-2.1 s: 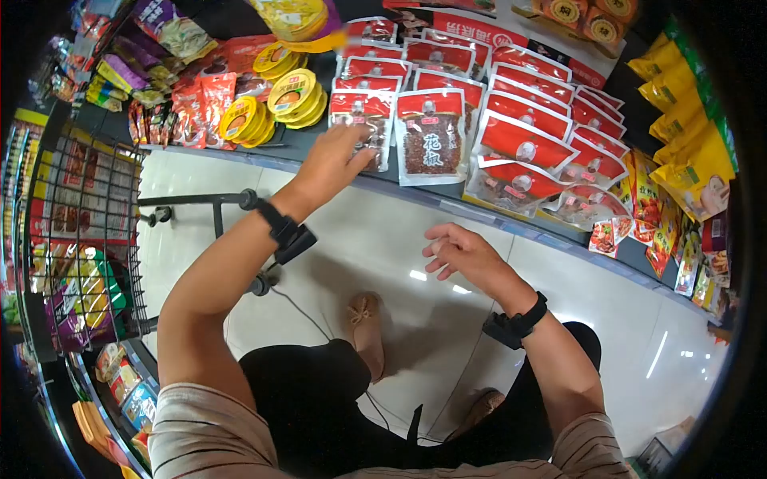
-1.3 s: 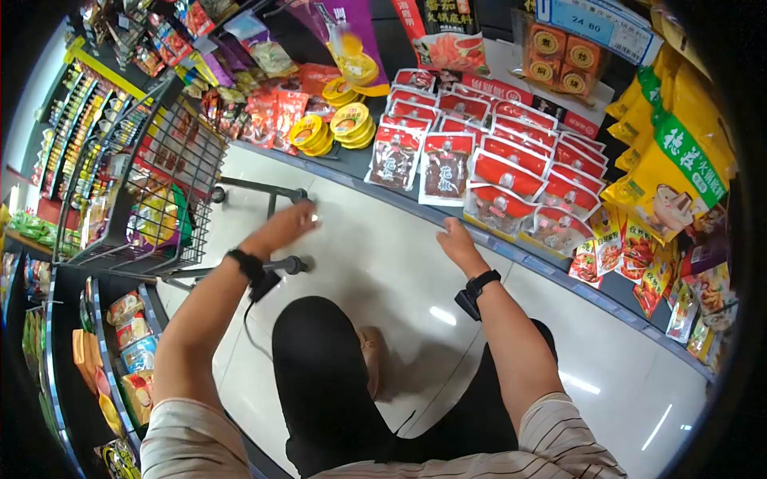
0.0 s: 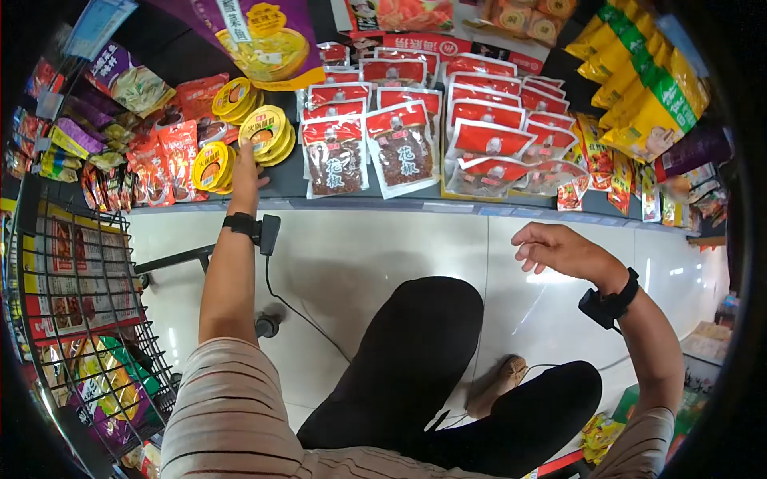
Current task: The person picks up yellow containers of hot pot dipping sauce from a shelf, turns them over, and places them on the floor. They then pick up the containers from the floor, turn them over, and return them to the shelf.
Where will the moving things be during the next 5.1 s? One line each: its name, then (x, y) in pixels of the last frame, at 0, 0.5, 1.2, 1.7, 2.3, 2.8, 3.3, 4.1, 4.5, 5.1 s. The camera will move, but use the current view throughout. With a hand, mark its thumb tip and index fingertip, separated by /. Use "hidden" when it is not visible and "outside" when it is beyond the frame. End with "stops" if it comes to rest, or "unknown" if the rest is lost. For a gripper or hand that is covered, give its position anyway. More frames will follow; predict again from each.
stack of pale yellow sauce tubs: (266, 134) (260, 133) (258, 135) (259, 134) (251, 141) (258, 248) (287, 271) stops
stack of yellow sauce tubs: (215, 166) (215, 166) (215, 166) (215, 166) (215, 166) (215, 166) (215, 166) (216, 165) (193, 185) (246, 235)
left hand: (248, 140)/(256, 149) (251, 138)/(266, 140) (251, 141)/(258, 144) (251, 136)/(264, 138) (245, 148)/(262, 143) (248, 257)/(266, 248) (281, 278)/(286, 273) (203, 161)/(207, 165) (181, 188)/(181, 188) (233, 241)/(238, 242)
right hand: (528, 250)/(517, 247) (389, 203)/(389, 201) (263, 123)/(283, 135) (261, 119)/(279, 122) (252, 129)/(270, 120) (237, 210)/(259, 214) (234, 181)/(240, 187) (230, 166)/(227, 183) (216, 174)/(215, 192) (256, 224)/(271, 232)

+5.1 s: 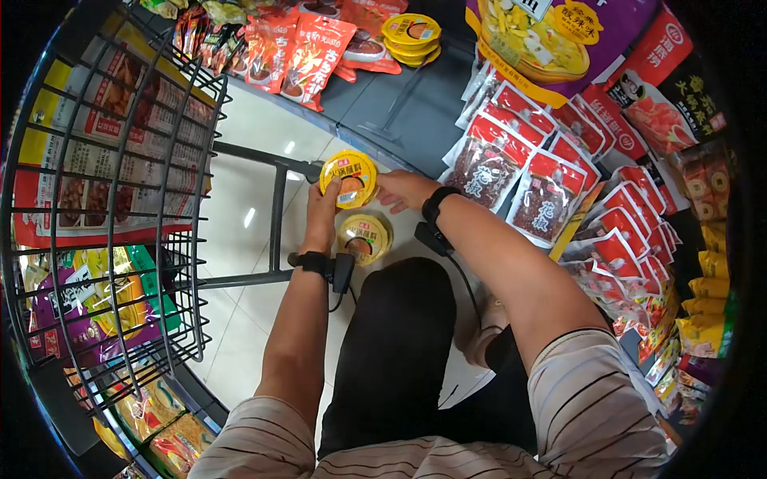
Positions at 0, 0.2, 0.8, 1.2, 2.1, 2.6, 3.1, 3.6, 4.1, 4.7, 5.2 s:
stack of yellow sauce tubs: (349, 178) (350, 179) (356, 184) (370, 188) stops
stack of yellow sauce tubs: (412, 38) (412, 38) (412, 38) (412, 38) (411, 37) (409, 54) (385, 72) (345, 80) stops
left hand: (336, 178)/(335, 179) (340, 178)/(340, 180) (347, 189)/(337, 190) (375, 69)/(383, 79) (401, 49)/(404, 57) (390, 68)/(395, 71) (369, 84)/(376, 89) (326, 97)/(336, 99) (396, 146)/(377, 123) (420, 130)/(407, 106) (423, 105)/(407, 109)
right hand: (369, 176)/(373, 189) (368, 183)/(371, 190) (370, 200)/(374, 203) (390, 146)/(385, 160) (440, 125)/(435, 132) (436, 126)/(429, 131) (410, 132)/(406, 133) (404, 144)/(400, 143) (421, 137)/(417, 140) (427, 139)/(424, 141) (434, 140)/(430, 142)

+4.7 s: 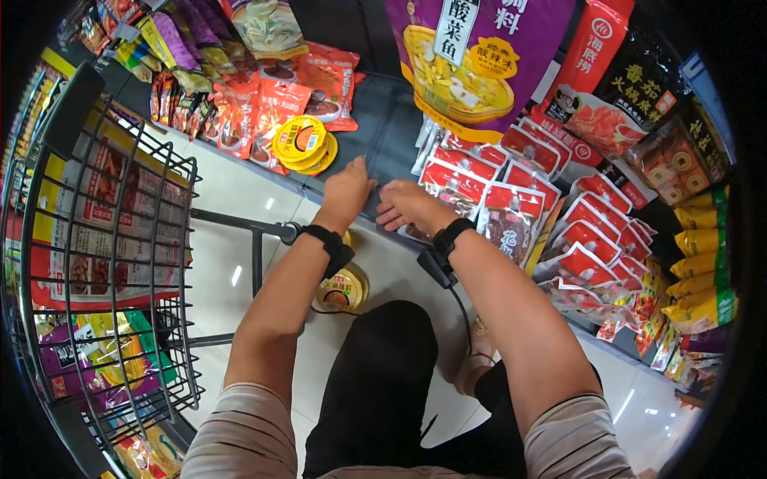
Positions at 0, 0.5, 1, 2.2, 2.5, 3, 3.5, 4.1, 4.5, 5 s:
stack of yellow sauce tubs: (304, 145) (304, 145) (304, 145) (307, 141) (304, 144) (304, 144) (303, 146) (307, 150) (294, 186) (313, 237)
left hand: (376, 184)/(362, 163) (378, 159)/(364, 164) (384, 136)/(378, 146) (337, 146)/(339, 149) (281, 153)/(283, 162) (282, 152)/(285, 155) (286, 144)/(288, 153) (295, 148)/(301, 149) (280, 189)/(285, 187) (297, 233)/(303, 232)
right hand: (381, 193)/(381, 195) (388, 194)/(387, 194) (395, 184)/(393, 189) (384, 182)/(381, 187) (367, 180)/(365, 187) (372, 188)/(372, 194) (357, 176)/(359, 180) (334, 137)/(337, 143) (305, 182)/(314, 186) (320, 235)/(328, 237)

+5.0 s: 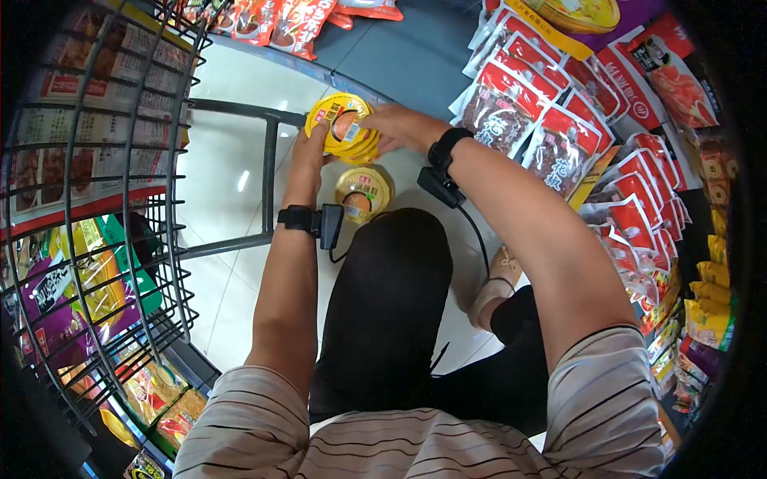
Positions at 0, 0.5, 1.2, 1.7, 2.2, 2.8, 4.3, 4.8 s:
yellow dipping sauce tub: hidden (335, 128) (350, 88) (440, 54) (444, 60) (441, 62) (436, 73) (437, 76)
left hand: (324, 120)/(329, 121) (302, 138)/(307, 136) (324, 86)/(327, 72) (399, 44)/(403, 40) (404, 51)/(408, 44) (403, 59)/(404, 49) (403, 83)/(388, 68) (407, 87)/(403, 76)
right hand: (354, 122)/(360, 128) (364, 123)/(371, 120) (387, 76)/(383, 81) (467, 75)/(455, 75) (470, 82)/(463, 89) (469, 68)/(465, 74) (472, 80)/(463, 82) (470, 79)/(461, 87)

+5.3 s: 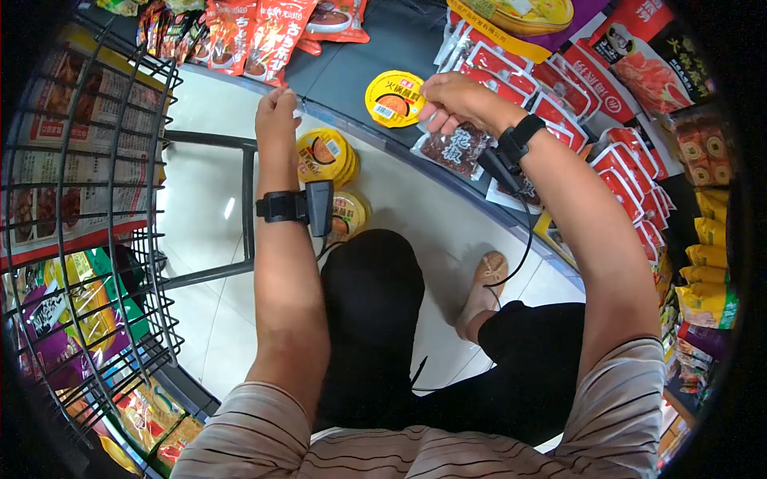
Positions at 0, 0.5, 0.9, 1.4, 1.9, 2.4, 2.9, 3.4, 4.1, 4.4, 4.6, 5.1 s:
yellow dipping sauce tub: (397, 98) (379, 92) stops
yellow dipping sauce tub: (321, 156) (315, 155) (317, 156) (318, 156) (314, 159) (336, 134) (414, 84) (363, 96) (360, 98) (367, 95) (370, 93) (392, 79)
left hand: (289, 90)/(288, 89) (294, 154)/(291, 162) (302, 162)/(303, 169) (301, 162)/(297, 167) (293, 162)/(290, 165) (309, 118)/(306, 120) (366, 48)/(369, 56) (367, 80)/(386, 71) (364, 79)/(395, 67) (377, 88)/(394, 81) (379, 87)/(397, 81) (388, 82)/(409, 87)
right hand: (423, 90)/(419, 97) (380, 80)/(383, 90) (412, 86)/(409, 97) (433, 56)/(429, 70) (435, 79)/(431, 89) (370, 101)/(369, 106) (430, 78)/(419, 82) (404, 83)/(387, 91) (420, 64)/(406, 77) (408, 70)/(402, 76) (403, 73)/(399, 76) (419, 57)/(415, 78)

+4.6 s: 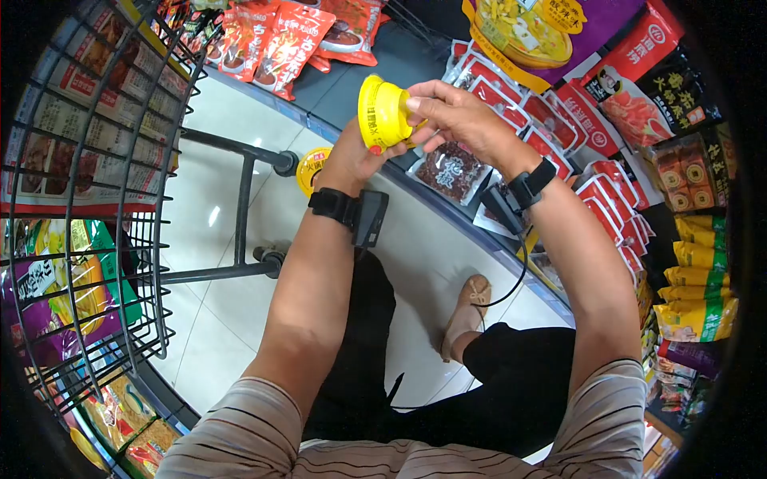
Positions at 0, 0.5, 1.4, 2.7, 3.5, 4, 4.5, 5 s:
yellow dipping sauce tub: (385, 114) (403, 104) (403, 116) (415, 107) (419, 108) (430, 103) (426, 106) (423, 115)
left hand: (388, 109)/(404, 106) (396, 106)/(414, 112) (395, 105)/(411, 113) (402, 112)/(415, 128) (400, 103)/(406, 114) (393, 98)/(395, 100) (388, 96)/(389, 99) (373, 88)/(382, 90)
right hand: (414, 99)/(407, 101) (428, 86)/(421, 105) (433, 97)/(418, 124) (438, 85)/(418, 110) (445, 82)/(415, 104) (458, 85)/(426, 96) (456, 79)/(423, 97) (447, 85)/(421, 97)

